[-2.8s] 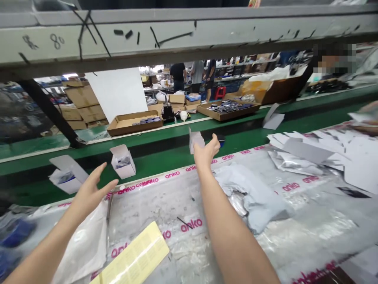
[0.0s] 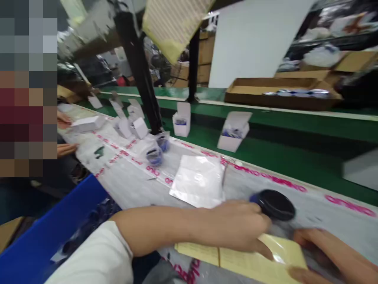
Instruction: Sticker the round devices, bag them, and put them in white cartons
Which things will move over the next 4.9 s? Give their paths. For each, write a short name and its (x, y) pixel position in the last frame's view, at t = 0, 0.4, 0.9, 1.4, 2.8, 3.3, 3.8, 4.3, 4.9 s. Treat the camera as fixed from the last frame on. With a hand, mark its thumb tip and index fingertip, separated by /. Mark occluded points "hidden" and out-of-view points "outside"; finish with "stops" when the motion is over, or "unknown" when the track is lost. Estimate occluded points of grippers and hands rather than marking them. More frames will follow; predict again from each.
blue and black round device: (274, 207) (274, 207) (274, 207) (274, 207) (274, 207) (274, 207) (274, 207) (274, 202) (266, 201)
yellow sticker sheet: (242, 256) (211, 231) (223, 241) (241, 257) (234, 247) (235, 248) (232, 248) (229, 242) (229, 242)
left hand: (280, 263)/(260, 234) (244, 220)/(247, 216) unknown

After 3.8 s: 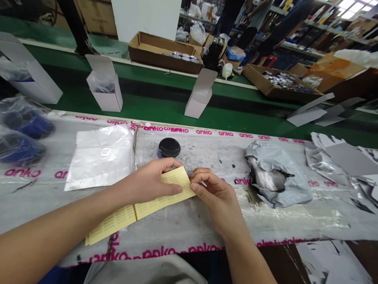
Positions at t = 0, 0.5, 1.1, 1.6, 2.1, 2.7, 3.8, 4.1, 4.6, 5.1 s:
blue and black round device: (169, 149) (169, 151) (166, 152) (162, 156) (167, 161) stops
left hand: (185, 190)/(185, 178) (168, 164)/(167, 129) (168, 162)/(164, 135) (165, 175)/(162, 150) (170, 172)/(172, 151) (168, 172)/(168, 151) stops
right hand: (191, 183)/(192, 186) (197, 164)/(199, 168) (169, 142)/(175, 144) (173, 158)/(178, 161) (174, 165)/(175, 168) (170, 164)/(170, 167) (171, 163)/(169, 166) (171, 163)/(169, 166) (172, 164)/(170, 165) (172, 163)/(172, 164)

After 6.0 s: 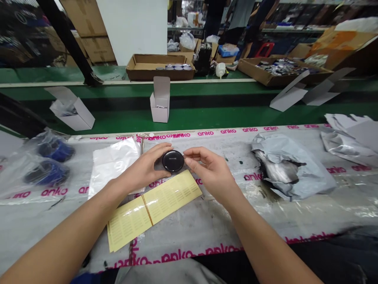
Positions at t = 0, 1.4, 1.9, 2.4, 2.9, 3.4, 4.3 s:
blue and black round device: (172, 161) (177, 157) (171, 151) (171, 151) (171, 151) (171, 151) (162, 180)
clear plastic bag: hidden (123, 157) (145, 171) (141, 165) (154, 158) (141, 152) (150, 165)
left hand: (173, 173)/(176, 149) (125, 169)/(123, 177) (143, 153)/(145, 158) (116, 152)/(112, 158) (159, 173)/(155, 171) (133, 141)/(131, 151) (155, 157)/(155, 158)
right hand: (186, 158)/(185, 155) (168, 165)/(165, 154) (153, 173)/(161, 159) (169, 160)/(169, 162) (163, 168)/(163, 178) (175, 153)/(177, 153) (164, 197)/(164, 163)

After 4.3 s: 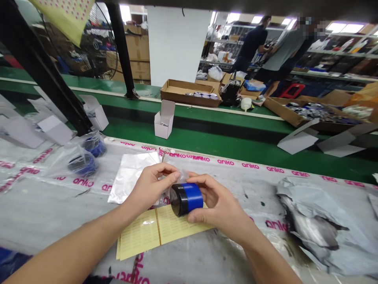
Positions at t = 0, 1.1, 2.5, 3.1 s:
small white carton: (164, 121) (164, 121) (175, 131) (170, 129)
blue and black round device: (187, 199) (189, 174) (213, 138) (165, 125)
clear plastic bag: (174, 180) (184, 170) (209, 136) (165, 124)
left hand: (181, 174)/(179, 175) (181, 184)/(190, 186) (169, 128)/(171, 122) (160, 125)/(164, 122)
right hand: (185, 216)/(187, 182) (187, 184)/(192, 172) (207, 144)/(219, 131) (166, 133)/(167, 128)

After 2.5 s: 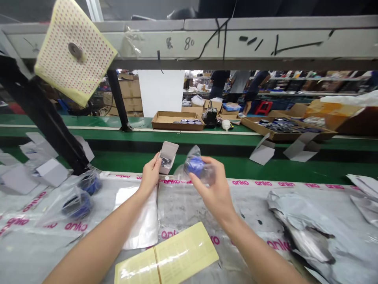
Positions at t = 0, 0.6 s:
blue and black round device: (196, 166) (158, 155)
clear plastic bag: (194, 164) (157, 154)
left hand: (160, 158)/(162, 151) (153, 156)/(157, 152)
right hand: (193, 171)/(200, 158) (159, 162)/(159, 158)

